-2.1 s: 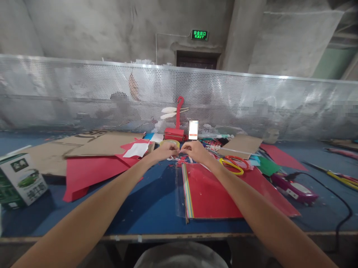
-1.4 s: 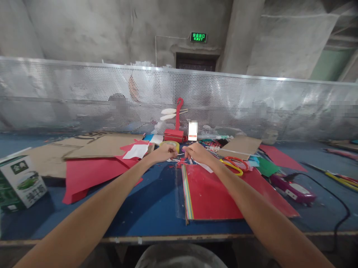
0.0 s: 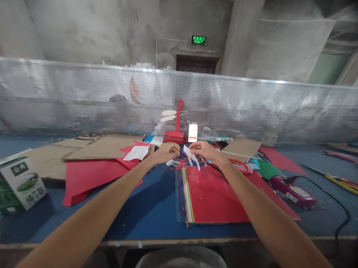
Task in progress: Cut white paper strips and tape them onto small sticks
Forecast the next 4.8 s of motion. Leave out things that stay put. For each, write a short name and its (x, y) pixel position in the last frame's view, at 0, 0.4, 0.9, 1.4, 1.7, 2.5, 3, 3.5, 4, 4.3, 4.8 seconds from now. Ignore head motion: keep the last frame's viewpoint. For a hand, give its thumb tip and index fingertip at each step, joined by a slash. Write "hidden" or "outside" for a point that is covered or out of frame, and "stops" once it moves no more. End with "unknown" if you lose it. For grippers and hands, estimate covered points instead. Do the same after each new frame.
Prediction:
white paper strip: (190, 154) (182, 154) stops
left hand: (180, 154)/(180, 153) (183, 151)/(180, 143) stops
right hand: (190, 152)/(189, 150) (184, 151)/(184, 150) stops

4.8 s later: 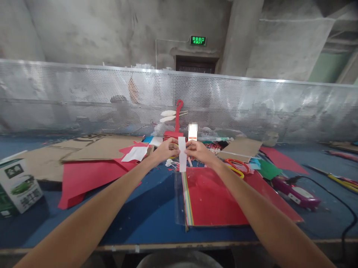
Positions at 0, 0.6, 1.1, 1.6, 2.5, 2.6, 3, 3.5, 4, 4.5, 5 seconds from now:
left hand: (182, 152)/(180, 145) (184, 152)/(180, 144) (182, 153)/(180, 145) (180, 154)/(177, 148) (181, 152)/(179, 149) (183, 153)/(180, 150) (182, 154)/(181, 150) (182, 152)/(180, 148) (182, 151)/(180, 148) (183, 152)/(182, 152) (182, 154)/(180, 154)
right hand: (184, 152)/(185, 147) (182, 153)/(184, 152) (182, 153)/(184, 151) (180, 155)/(184, 150) (183, 152)/(184, 152) (183, 152)/(184, 153) (183, 150)/(184, 153) (184, 152)/(182, 153) (183, 152)/(183, 153) stops

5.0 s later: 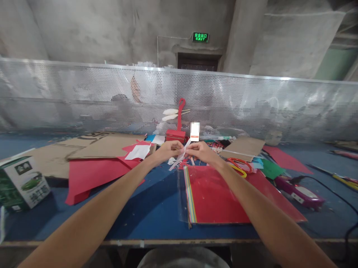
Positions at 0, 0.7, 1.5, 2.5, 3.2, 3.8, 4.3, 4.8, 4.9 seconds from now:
white paper strip: (181, 155) (183, 155) (182, 154) (169, 145) (174, 142) (185, 149) (183, 157) stops
white paper strip: hidden hidden hidden (198, 147) (199, 165) stops
left hand: (185, 152)/(183, 152) (186, 151)/(184, 150) (184, 153)/(183, 150) (164, 145)/(165, 147) (175, 140)/(174, 139) (182, 145)/(182, 148) (182, 156)/(185, 152) (184, 157)/(181, 160) (184, 157)/(181, 159)
right hand: (186, 152)/(184, 154) (186, 151)/(185, 153) (183, 151)/(187, 152) (202, 143)/(202, 144) (197, 160)/(197, 158) (185, 150)/(187, 151) (184, 157)/(184, 158) (184, 163)/(184, 154) (185, 164)/(182, 155)

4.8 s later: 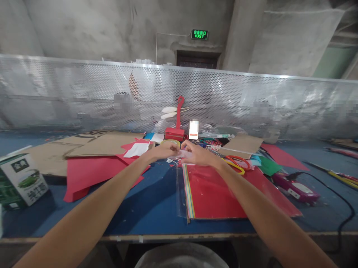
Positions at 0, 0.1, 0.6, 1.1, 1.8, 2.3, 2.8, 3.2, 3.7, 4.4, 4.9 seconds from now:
white paper strip: (183, 155) (184, 155) (189, 152) (188, 146) (186, 144) (179, 148) (181, 148) (182, 150) stops
left hand: (183, 155)/(179, 157) (182, 155)/(180, 157) (182, 158)/(182, 158) (182, 155)/(182, 155) (183, 150)/(189, 147) (182, 144)/(182, 141) (180, 144)/(181, 140) (182, 145)/(183, 143) (179, 146)/(182, 143) (183, 147)/(182, 144) (182, 150)/(182, 151)
right hand: (183, 161)/(182, 151) (183, 161)/(181, 153) (185, 153)/(183, 155) (186, 145)/(186, 146) (187, 148)/(187, 143) (181, 149)/(180, 142) (183, 151)/(183, 143) (180, 150)/(183, 146) (183, 148)/(184, 147) (184, 146)/(186, 146) (185, 150)/(185, 147)

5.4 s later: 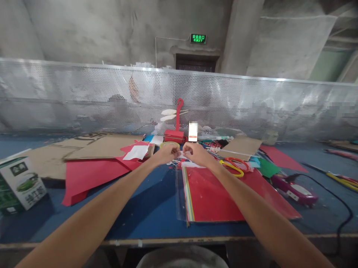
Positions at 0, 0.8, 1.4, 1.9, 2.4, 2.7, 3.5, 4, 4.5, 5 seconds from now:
right hand: (184, 155)/(183, 154) (182, 151)/(180, 152) (183, 151)/(183, 152) (185, 150)/(184, 152) (183, 150)/(182, 154) (184, 150)/(184, 152) (182, 151)/(182, 151) (184, 148)/(184, 152) (183, 148)/(183, 153) (184, 144)/(189, 156)

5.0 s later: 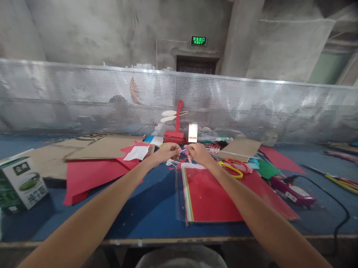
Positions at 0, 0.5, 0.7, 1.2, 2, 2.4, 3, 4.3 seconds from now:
white paper strip: (182, 150) (182, 151) (182, 151) (182, 151) (181, 152) (182, 152) (182, 153) (170, 152)
left hand: (184, 152)/(181, 154) (183, 152)/(179, 155) (183, 151)/(179, 155) (183, 153)/(179, 155) (179, 154)/(180, 155) (178, 155)/(180, 155) (181, 155)/(179, 156) (171, 152)/(171, 153)
right hand: (184, 145)/(189, 156) (184, 149)/(184, 150) (185, 149)/(186, 152) (183, 150)/(186, 158) (184, 152)/(183, 152) (186, 151)/(186, 154) (183, 148)/(191, 161) (194, 162)/(193, 162)

